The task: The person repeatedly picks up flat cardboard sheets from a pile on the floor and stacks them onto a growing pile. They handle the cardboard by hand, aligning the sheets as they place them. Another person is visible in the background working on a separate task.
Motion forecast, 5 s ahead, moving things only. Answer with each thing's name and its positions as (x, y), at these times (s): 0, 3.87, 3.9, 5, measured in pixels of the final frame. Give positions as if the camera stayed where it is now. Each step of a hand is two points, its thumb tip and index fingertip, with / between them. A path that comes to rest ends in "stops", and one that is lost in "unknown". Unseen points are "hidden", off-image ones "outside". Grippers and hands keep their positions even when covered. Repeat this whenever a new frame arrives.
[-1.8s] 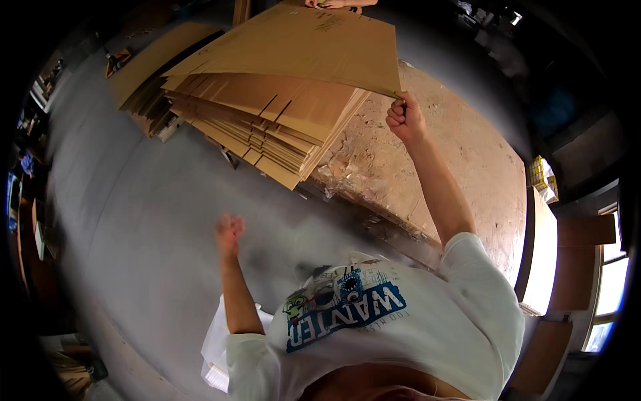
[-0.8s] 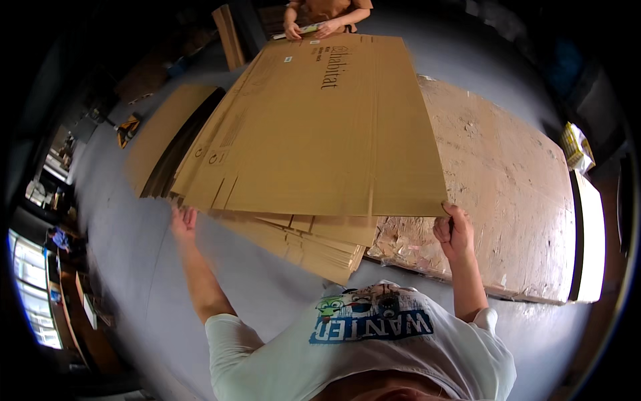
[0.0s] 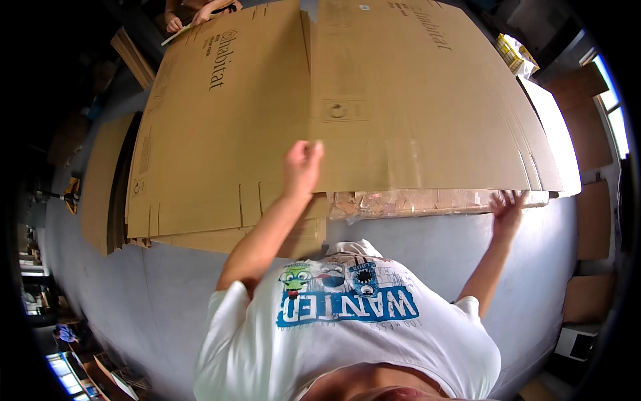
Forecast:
flat brown cardboard sheet: (225, 120) (419, 113) (413, 110) (388, 101)
flat brown cardboard sheet: hidden (207, 117) (207, 117) (182, 122)
left hand: (319, 144)/(317, 153) (177, 167)/(174, 159) (165, 171)/(161, 164) (127, 187)/(126, 188)
right hand: (525, 191)/(509, 185) (422, 195)/(417, 204) (422, 198)/(419, 207) (341, 153)/(358, 167)

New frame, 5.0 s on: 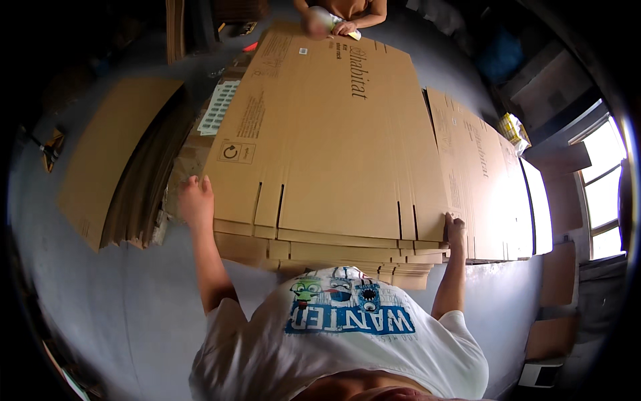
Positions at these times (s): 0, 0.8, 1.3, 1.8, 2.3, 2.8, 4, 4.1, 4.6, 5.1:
flat brown cardboard sheet: (330, 135) (339, 134) (344, 134) (343, 135) (343, 133) (469, 165) (478, 183) stops
flat brown cardboard sheet: hidden hidden hidden hidden hidden (416, 176) (416, 176) (416, 176) (346, 155) (342, 144)
left hand: (207, 179)/(197, 180) (204, 178)/(195, 185) (204, 175)/(197, 183) (204, 175)/(196, 182) (198, 176)/(197, 181) (378, 172)/(370, 161) (537, 369)/(538, 376) (529, 385)/(525, 393) (309, 233)/(319, 209) (210, 195)/(199, 193)
right hand: (446, 214)/(451, 225) (447, 220)/(443, 221) (447, 220)/(441, 220) (446, 220)/(440, 219) (451, 220)/(446, 218) (538, 259)/(530, 247) (461, 224)/(457, 229) (457, 220)/(453, 224) (446, 230)/(448, 230) (448, 222)/(451, 226)

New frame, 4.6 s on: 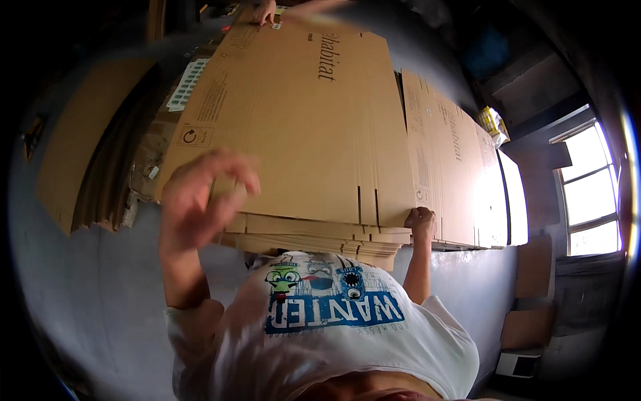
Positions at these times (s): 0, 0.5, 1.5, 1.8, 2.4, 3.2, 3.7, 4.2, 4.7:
flat brown cardboard sheet: (301, 120) (296, 109) (330, 115) (427, 155) (472, 183) (454, 165) stops
flat brown cardboard sheet: hidden hidden hidden hidden (353, 124) (316, 116) (307, 111) stops
left hand: (241, 190)/(251, 164) (169, 168)/(159, 166) (166, 154)/(162, 158) (237, 155)/(235, 151) (426, 198)/(423, 193) (175, 170)/(160, 168) (161, 159)/(153, 161) (167, 152)/(163, 164) (166, 154)/(163, 164)
right hand: (415, 210)/(417, 210) (418, 202)/(422, 207) (428, 204)/(425, 201) (505, 231)/(501, 223) (442, 221)/(444, 220) (419, 205)/(423, 203) (415, 192)/(420, 197) (410, 191)/(413, 199) (411, 191)/(414, 198)

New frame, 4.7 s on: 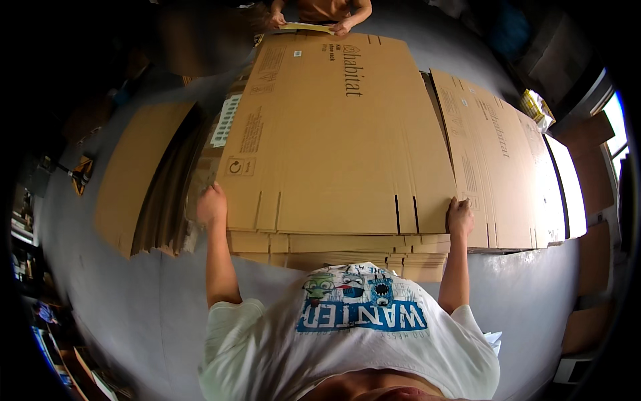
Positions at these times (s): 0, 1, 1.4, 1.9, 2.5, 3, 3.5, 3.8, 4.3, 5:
flat brown cardboard sheet: (339, 132) (336, 134) (338, 133) (342, 134) (438, 156) (548, 183) (518, 173) (509, 170) (478, 171) (478, 171)
left hand: (217, 185)/(215, 194) (217, 184)/(214, 193) (217, 183)/(214, 192) (216, 185)/(213, 194) (255, 180)/(253, 189) (472, 189)/(466, 185) (483, 234)/(481, 228) (330, 175)/(328, 166) (232, 197)/(216, 195) (225, 199)/(227, 201)
right hand: (454, 198)/(459, 205) (455, 198)/(460, 206) (455, 198)/(461, 205) (454, 199)/(459, 206) (518, 191)/(514, 194) (514, 226)/(501, 224) (479, 231)/(477, 238) (484, 237)/(483, 244) (454, 210)/(457, 219) (474, 199)/(478, 203)

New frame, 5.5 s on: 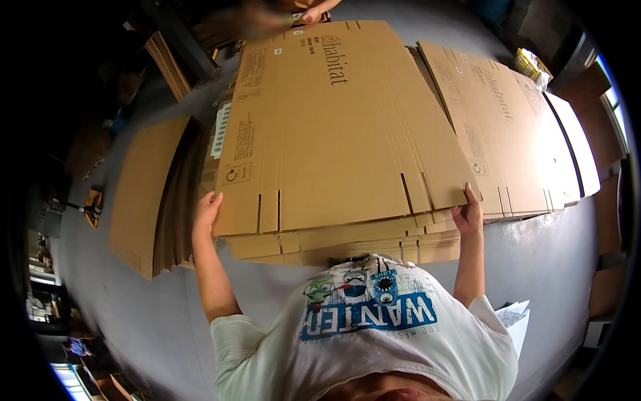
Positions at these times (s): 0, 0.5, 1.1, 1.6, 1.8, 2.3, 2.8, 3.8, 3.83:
flat brown cardboard sheet: (335, 122) (443, 120) (517, 133) (501, 113) stops
flat brown cardboard sheet: hidden (348, 120) (348, 120) (348, 120) (348, 120) (341, 115) (335, 114) (345, 110) (345, 110)
left hand: (221, 193)/(222, 194) (312, 159)/(302, 150) (477, 157)/(477, 152) (241, 208)/(226, 204) (229, 212)/(215, 212) (241, 202)/(233, 200) (242, 192)/(234, 194) (236, 191)/(228, 192) (237, 191)/(229, 192)
right hand: (469, 187)/(462, 184) (569, 191)/(564, 179) (505, 188)/(502, 191) (472, 192)/(481, 174) (472, 187)/(481, 172) (461, 173)/(467, 170) (454, 165)/(461, 160) (474, 165)/(467, 160) (469, 166)/(462, 161)

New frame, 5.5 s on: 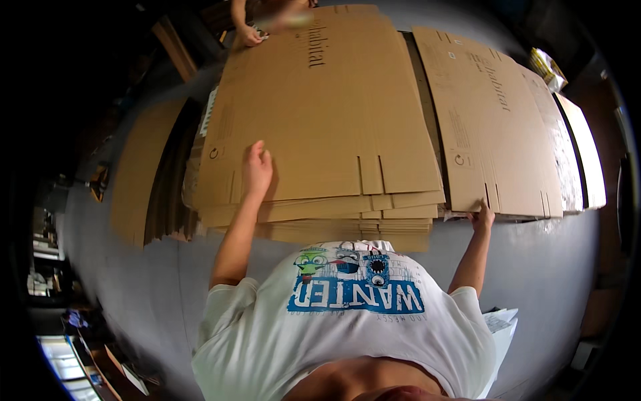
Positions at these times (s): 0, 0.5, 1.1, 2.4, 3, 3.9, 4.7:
flat brown cardboard sheet: (316, 105) (297, 106) (295, 105) (304, 104) (325, 106) (509, 141) (482, 113)
left hand: (271, 150)/(265, 142) (212, 185)/(204, 184) (203, 178)/(200, 182) (210, 175)/(204, 180) (210, 173)/(206, 180) (452, 184)/(452, 180) (304, 278)/(309, 277)
right hand: (483, 199)/(480, 204) (433, 173)/(444, 171) (436, 156)/(448, 153) (428, 173)/(423, 170) (431, 162)/(423, 161) (498, 194)/(501, 197) (472, 181)/(475, 188)

